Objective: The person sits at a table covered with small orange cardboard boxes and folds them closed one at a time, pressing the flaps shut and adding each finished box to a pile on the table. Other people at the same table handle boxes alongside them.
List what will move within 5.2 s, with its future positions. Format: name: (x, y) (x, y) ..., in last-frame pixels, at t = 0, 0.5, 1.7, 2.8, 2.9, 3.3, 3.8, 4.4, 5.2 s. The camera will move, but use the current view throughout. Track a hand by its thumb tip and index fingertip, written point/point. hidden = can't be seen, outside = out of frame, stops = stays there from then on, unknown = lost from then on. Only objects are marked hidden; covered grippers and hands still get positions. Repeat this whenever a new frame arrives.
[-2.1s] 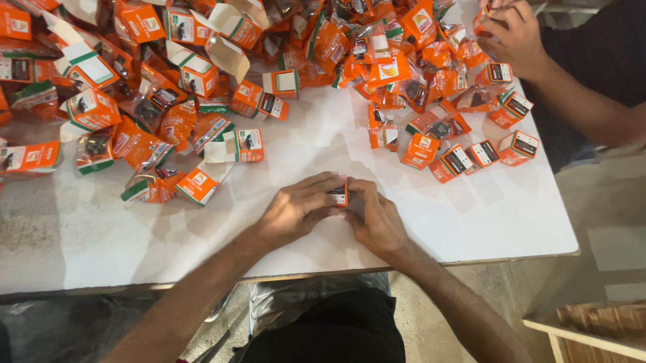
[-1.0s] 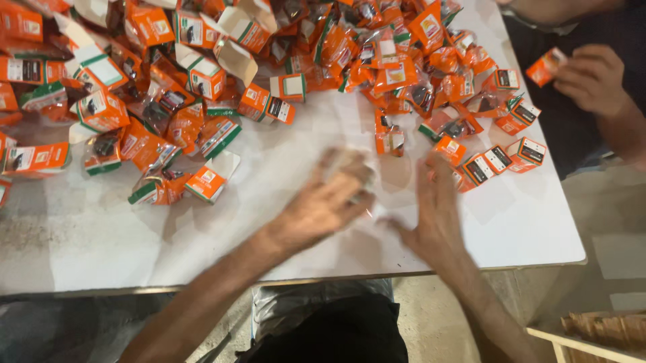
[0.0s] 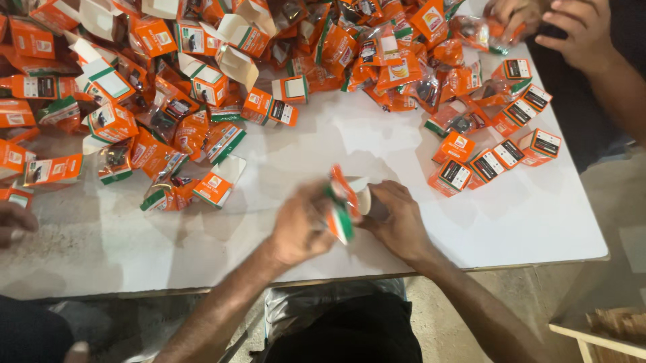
small orange cardboard box: (365, 199) (321, 202) (307, 220) (341, 201) (355, 202) (372, 175) stops
small orange cardboard box: (216, 187) (216, 187) (216, 187) (196, 196) (194, 197) (320, 187) (324, 213) (336, 212) (324, 203)
orange and clear plastic pouch: (223, 141) (223, 141) (223, 141) (223, 141) (223, 141) (223, 141) (241, 158) (330, 209) (332, 199)
left hand: (339, 210)/(327, 202) (327, 212)/(325, 199) (315, 206)/(319, 189) (238, 213)/(216, 193) (213, 210)/(180, 191) (272, 206)/(274, 175) (245, 183)/(237, 158) (315, 225)/(315, 212) (326, 217)/(320, 200)
right hand: (360, 219)/(368, 185) (329, 227)/(335, 191) (329, 228)/(327, 203) (364, 200)/(366, 172) (361, 217)/(372, 187) (308, 216)/(321, 177) (322, 232)/(326, 197) (328, 231)/(331, 198) (323, 227)/(325, 193)

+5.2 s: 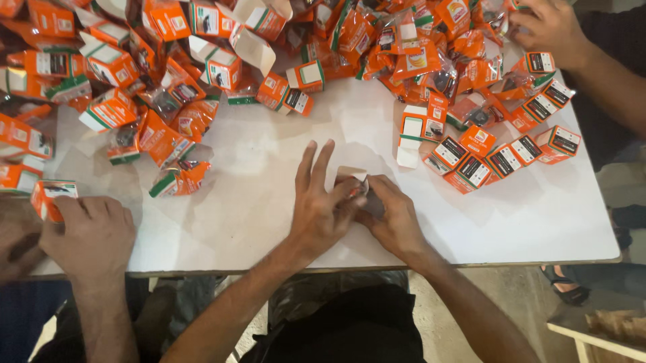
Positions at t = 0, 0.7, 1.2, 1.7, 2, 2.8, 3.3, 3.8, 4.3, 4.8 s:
small orange cardboard box: (358, 192) (345, 192) (347, 192) (349, 193) (353, 193) (435, 169) (451, 172) stops
small orange cardboard box: (252, 48) (252, 48) (252, 48) (252, 48) (252, 48) (252, 48) (352, 163) (347, 184) (366, 192) (361, 186)
orange and clear plastic pouch: hidden (244, 92) (244, 92) (244, 92) (244, 92) (244, 92) (244, 92) (290, 134) (354, 193) (356, 184)
left hand: (359, 205)/(355, 188) (337, 180)/(341, 180) (345, 181)/(347, 184) (340, 188)/(352, 172) (349, 210)/(350, 188) (304, 149)/(301, 126) (337, 161)/(333, 170) (264, 127)/(266, 97) (361, 207)/(349, 202) (350, 193)/(353, 186)
right hand: (354, 216)/(359, 182) (352, 212)/(361, 179) (353, 212)/(353, 190) (355, 214)/(359, 197) (357, 211)/(371, 190) (422, 185)/(445, 151) (340, 193)/(351, 153) (346, 204)/(356, 169) (358, 210)/(361, 180) (350, 213)/(359, 181)

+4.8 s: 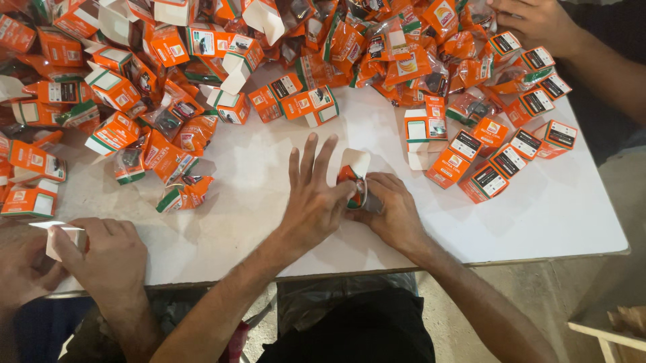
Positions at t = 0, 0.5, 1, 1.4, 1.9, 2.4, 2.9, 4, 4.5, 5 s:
small orange cardboard box: (360, 189) (356, 187) (355, 188) (353, 191) (353, 192) (353, 195) (361, 202) (439, 157) stops
small orange cardboard box: (311, 104) (311, 104) (311, 104) (311, 104) (311, 104) (311, 104) (311, 104) (380, 171) (377, 176) (373, 193)
orange and clear plastic pouch: hidden hidden hidden hidden hidden hidden hidden hidden (322, 119) (356, 196)
left hand: (349, 195)/(351, 188) (357, 187)/(349, 179) (346, 173)/(348, 176) (346, 180)/(344, 182) (350, 193)/(356, 182) (353, 212)/(356, 198) (348, 217)/(350, 213) (337, 92)/(329, 47) (323, 145)/(308, 101) (360, 211)/(367, 198)
right hand: (350, 216)/(357, 184) (352, 217)/(358, 186) (351, 215)/(364, 182) (353, 215)/(356, 186) (356, 214)/(363, 193) (358, 214)/(375, 193) (359, 213)/(375, 190) (373, 190)/(389, 160) (372, 193)/(383, 162) (360, 212)/(366, 182)

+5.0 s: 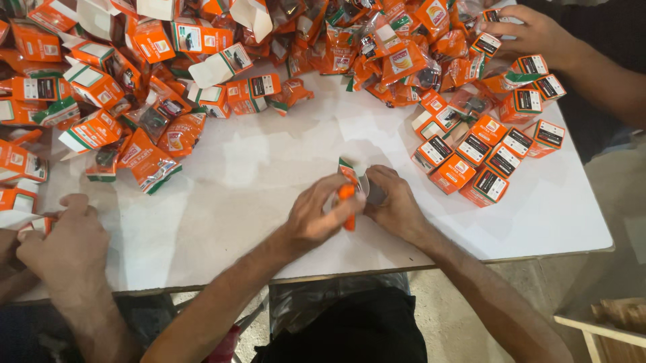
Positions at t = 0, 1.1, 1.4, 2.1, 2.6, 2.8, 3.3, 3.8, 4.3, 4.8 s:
small orange cardboard box: (365, 190) (352, 183) (349, 181) (350, 183) (352, 184) (355, 186) (393, 149) (397, 144) (409, 146) (409, 146)
small orange cardboard box: (253, 92) (253, 92) (253, 92) (253, 92) (253, 92) (253, 92) (253, 92) (236, 88) (328, 158) (343, 172)
small orange cardboard box: (222, 66) (222, 66) (222, 66) (222, 66) (222, 66) (222, 66) (222, 66) (213, 59) (257, 65) (257, 65)
small orange cardboard box: hidden (34, 249) (34, 249) (34, 249) (34, 249) (34, 249) (302, 121) hidden hidden hidden
orange and clear plastic pouch: (292, 96) (292, 96) (292, 96) (292, 96) (292, 96) (292, 96) (292, 96) (292, 96) (300, 77) (302, 113)
left hand: (353, 208)/(360, 195) (347, 172)/(350, 157) (335, 174)/(350, 174) (349, 200)/(352, 183) (347, 196)/(349, 183) (348, 201)/(347, 190) (315, 149)/(309, 111) (260, 98)/(249, 79) (319, 96)/(311, 101) (300, 128)/(301, 107)
right hand: (353, 209)/(359, 179) (350, 206)/(363, 170) (350, 204)/(354, 183) (354, 201)/(371, 181) (351, 201)/(370, 181) (352, 201)/(368, 180) (368, 175)/(382, 137) (368, 166)/(373, 131) (343, 185)/(352, 150) (346, 196)/(352, 167)

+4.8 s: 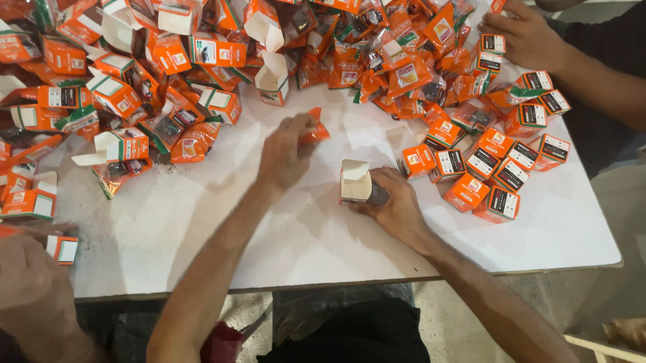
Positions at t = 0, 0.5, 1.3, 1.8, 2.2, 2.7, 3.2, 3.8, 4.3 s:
small orange cardboard box: (273, 81) (273, 81) (273, 81) (273, 81) (273, 81) (273, 81) (273, 81) (363, 143) (350, 171)
orange and clear plastic pouch: (314, 128) (360, 189) (353, 188) (351, 188) hidden hidden hidden hidden hidden
orange and clear plastic pouch: hidden hidden hidden hidden hidden hidden hidden (309, 69) (311, 55)
left hand: (311, 142)/(312, 122) (352, 199)/(356, 178) (349, 185)/(345, 177) (335, 178)/(346, 178) (347, 191)/(357, 173) (345, 203)/(349, 190) (338, 202)/(341, 189) (350, 160)/(353, 152) (323, 81)/(324, 63)
right hand: (354, 209)/(360, 180) (354, 206)/(359, 178) (356, 214)/(365, 177) (360, 212)/(352, 182) (356, 206)/(360, 183) (353, 207)/(373, 186) (354, 199)/(366, 157) (354, 176)/(377, 134) (355, 192)/(364, 155)

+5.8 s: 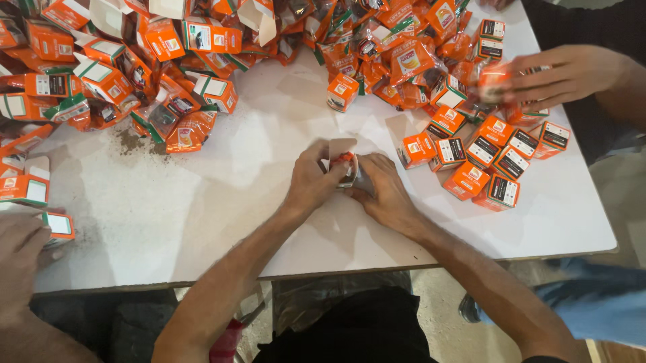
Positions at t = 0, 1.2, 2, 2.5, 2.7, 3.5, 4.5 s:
small orange cardboard box: (345, 166) (345, 175) (347, 175) (346, 169) (364, 170) (420, 140) (420, 140)
small orange cardboard box: (257, 17) (257, 17) (257, 17) (257, 17) (257, 17) hidden (364, 157)
small orange cardboard box: (342, 92) (342, 92) (342, 92) (342, 92) (353, 83) (427, 113) (427, 113)
small orange cardboard box: (58, 227) (58, 227) (58, 227) (58, 227) (361, 103) hidden hidden
orange and clear plastic pouch: hidden hidden hidden hidden hidden (337, 67) (337, 82)
left hand: (344, 163)/(337, 151) (345, 190)/(348, 167) (345, 194)/(343, 183) (340, 132)/(339, 110) (372, 113)/(366, 79) (292, 28)/outside (318, 104)/(336, 72)
right hand: (348, 193)/(350, 158) (352, 193)/(366, 166) (348, 194)/(361, 161) (339, 186)/(349, 146) (357, 183)/(375, 148) (371, 199)/(375, 175) (361, 176)/(361, 151)

